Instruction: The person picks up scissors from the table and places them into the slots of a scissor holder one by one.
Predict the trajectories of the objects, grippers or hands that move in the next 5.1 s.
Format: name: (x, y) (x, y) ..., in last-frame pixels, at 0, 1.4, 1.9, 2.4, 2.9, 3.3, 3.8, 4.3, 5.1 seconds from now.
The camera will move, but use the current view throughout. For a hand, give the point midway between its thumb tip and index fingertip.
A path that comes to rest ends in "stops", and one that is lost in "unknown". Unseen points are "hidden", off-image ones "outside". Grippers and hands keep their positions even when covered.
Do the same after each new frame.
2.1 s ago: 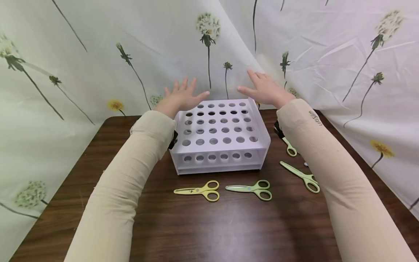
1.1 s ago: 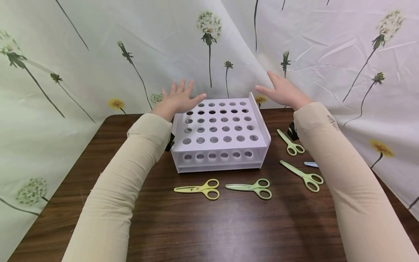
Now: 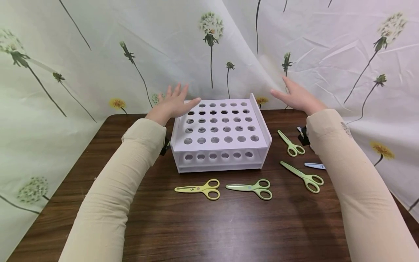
left hand: (185, 89) (177, 98) (175, 101) (174, 103) unknown
right hand: (268, 81) (282, 88) (284, 93) (284, 98) (286, 104) unknown

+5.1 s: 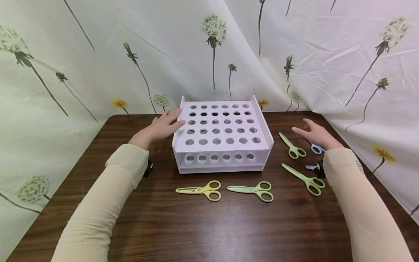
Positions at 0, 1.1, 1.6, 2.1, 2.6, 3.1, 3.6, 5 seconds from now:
light green scissors: (291, 146) (291, 146) (291, 146) (291, 146) (291, 147) (291, 146) (291, 146) (296, 128)
right hand: (289, 123) (288, 137) (287, 142) (286, 146) (287, 151) (288, 154) (289, 154) (294, 131)

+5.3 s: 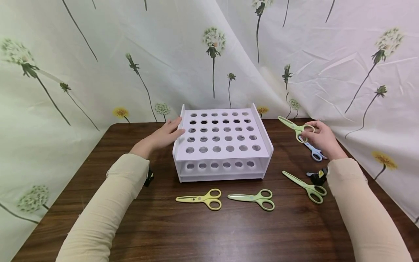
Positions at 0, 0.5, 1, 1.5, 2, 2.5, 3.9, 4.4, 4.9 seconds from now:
light green scissors: (295, 128) (296, 120) (293, 112) (289, 110) (285, 110) (281, 112) (271, 125) (268, 128) (262, 135)
right hand: (294, 130) (295, 119) (292, 110) (288, 105) (283, 103) (279, 101) (266, 110) (262, 117) (255, 126)

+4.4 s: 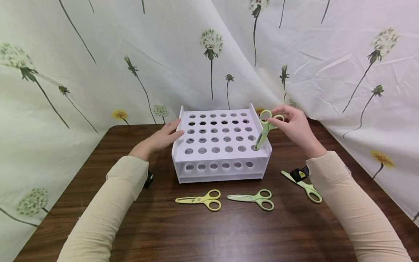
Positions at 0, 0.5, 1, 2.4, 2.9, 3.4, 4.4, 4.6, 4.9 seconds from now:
light green scissors: (266, 129) (261, 135) (258, 139) (255, 146) stops
right hand: (260, 118) (254, 126) (250, 131) (254, 127) (266, 120) (279, 117) (303, 124) (306, 127) (307, 133)

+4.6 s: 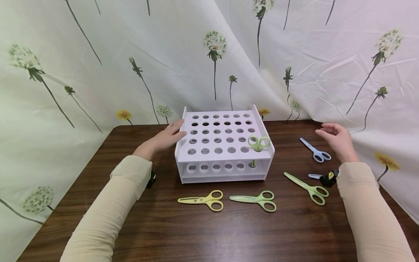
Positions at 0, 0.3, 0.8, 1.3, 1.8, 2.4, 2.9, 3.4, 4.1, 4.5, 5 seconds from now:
light blue scissors: (314, 150) (314, 150) (314, 150) (314, 150) (315, 150) (317, 150) (316, 149) (318, 142) (312, 127) (309, 116) (305, 108)
right hand: (310, 128) (311, 134) (314, 142) (312, 149) (310, 153) (308, 155) (307, 153) (312, 142) (309, 126) (308, 115) (303, 107)

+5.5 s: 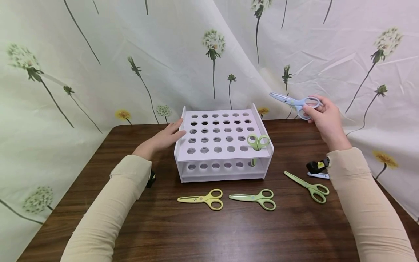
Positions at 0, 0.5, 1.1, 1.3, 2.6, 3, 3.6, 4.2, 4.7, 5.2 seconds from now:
light blue scissors: (296, 103) (289, 102) (281, 104) (277, 106) (261, 119) (259, 123) (256, 127) (252, 132) (249, 137) (248, 139)
right hand: (296, 102) (289, 101) (281, 99) (278, 100) (259, 109) (256, 113) (251, 117) (247, 123) (243, 127) (239, 130)

